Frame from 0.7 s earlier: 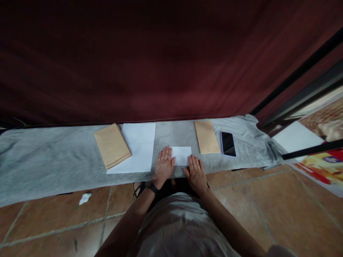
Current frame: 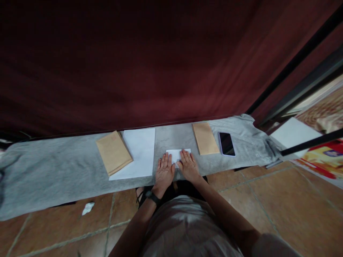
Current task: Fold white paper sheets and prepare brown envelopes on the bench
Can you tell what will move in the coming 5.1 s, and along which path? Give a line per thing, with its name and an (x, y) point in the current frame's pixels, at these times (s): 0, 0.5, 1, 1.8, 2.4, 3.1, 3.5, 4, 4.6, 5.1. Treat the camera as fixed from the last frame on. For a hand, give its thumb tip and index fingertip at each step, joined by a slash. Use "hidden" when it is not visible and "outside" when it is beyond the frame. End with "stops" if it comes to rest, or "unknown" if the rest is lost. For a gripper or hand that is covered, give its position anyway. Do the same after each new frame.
left hand: (173, 166)/(171, 155) (170, 166)/(168, 157) (169, 160)/(168, 155) (180, 171)/(181, 165) (181, 164)/(179, 154) (175, 163)/(172, 152) (174, 163)/(170, 153) (168, 159)/(167, 150) (182, 164)/(179, 154) (175, 163)/(172, 153)
right hand: (178, 163)/(180, 153) (184, 163)/(189, 153) (184, 163)/(188, 153) (182, 161)/(180, 162) (188, 156)/(189, 147) (182, 172)/(184, 159) (181, 174)/(182, 162) (183, 174)/(183, 163) (184, 173)/(184, 162) (180, 164)/(181, 154)

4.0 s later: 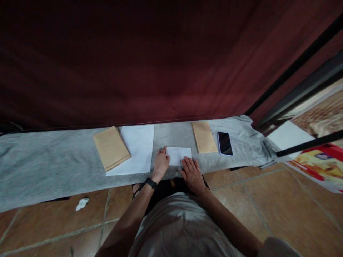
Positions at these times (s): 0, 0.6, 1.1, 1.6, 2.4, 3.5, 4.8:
left hand: (166, 156)/(166, 147) (181, 161)/(178, 152) (174, 160)/(171, 150) (175, 160)/(172, 150) (174, 159)/(172, 149) (182, 174)/(182, 162) (172, 155)/(170, 153)
right hand: (181, 171)/(181, 161) (183, 170)/(183, 160) (178, 162)/(180, 152) (184, 159)/(188, 150) (185, 159)/(188, 149) (184, 162)/(187, 151) (181, 167)/(183, 155)

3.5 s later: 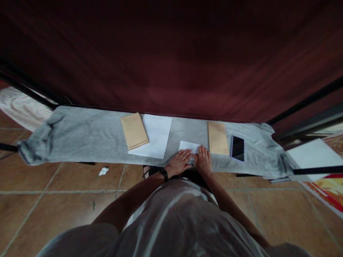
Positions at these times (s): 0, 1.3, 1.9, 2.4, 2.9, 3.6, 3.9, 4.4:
folded white paper: (189, 152) (192, 150) (198, 140) (190, 150) stops
left hand: (191, 166)/(193, 156) (185, 148)/(183, 145) (184, 141)/(183, 140) (180, 149)/(178, 136) (187, 154)/(191, 147) (189, 163)/(192, 153) (183, 157)/(184, 147) (147, 139)/(137, 132)
right hand: (195, 156)/(198, 147) (191, 160)/(195, 150) (198, 148)/(194, 144) (201, 152)/(202, 151) (201, 156)/(203, 149) (190, 155)/(188, 148) (193, 155)/(195, 146) (193, 155)/(196, 147)

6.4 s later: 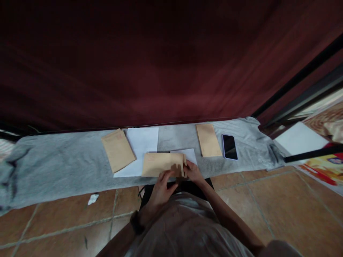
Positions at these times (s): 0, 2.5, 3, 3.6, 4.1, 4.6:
brown envelope: (163, 165) (175, 186) (179, 186) (168, 177) (162, 172) (157, 171)
left hand: (177, 184)/(176, 175) (178, 197)/(188, 186) (173, 194)/(182, 178) (167, 183)/(174, 166) (163, 178)/(168, 161) (160, 178)/(159, 161)
right hand: (183, 168)/(179, 166) (170, 188)/(168, 182) unknown

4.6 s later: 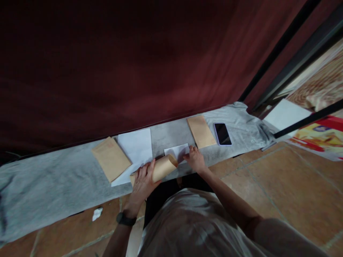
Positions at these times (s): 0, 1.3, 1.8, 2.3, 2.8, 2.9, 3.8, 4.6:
folded white paper: (178, 154) (185, 159) (183, 157) (186, 156) hidden hidden hidden hidden
brown envelope: (154, 171) (152, 172) (165, 167) (167, 166) (173, 150) (174, 146) (170, 147) (171, 149)
left hand: (158, 178)/(154, 160) (159, 176)/(154, 160) (170, 177)/(166, 157) (170, 176)/(168, 156) (168, 163)/(156, 151) (171, 163)/(166, 158) (174, 162)/(170, 160) (177, 139)/(174, 131)
right hand: (185, 156)/(188, 149) (196, 156)/(196, 159) (183, 162)/(182, 166) (187, 163)/(186, 157) (189, 157)/(188, 154) (187, 157)/(187, 153) (186, 161)/(181, 157) (183, 164)/(178, 158)

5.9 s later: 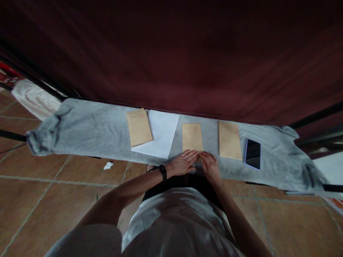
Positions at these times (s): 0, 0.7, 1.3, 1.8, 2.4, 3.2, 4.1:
left hand: (196, 170)/(201, 158) (196, 170)/(199, 157) (196, 170)/(199, 157) (194, 163)/(199, 156) (199, 137)/(201, 130) (197, 148)/(200, 140) (188, 161)/(193, 157)
right hand: (202, 161)/(198, 155) (195, 136)/(196, 129) (197, 149)/(196, 140) (199, 165)/(197, 154) (199, 163)/(197, 154) stops

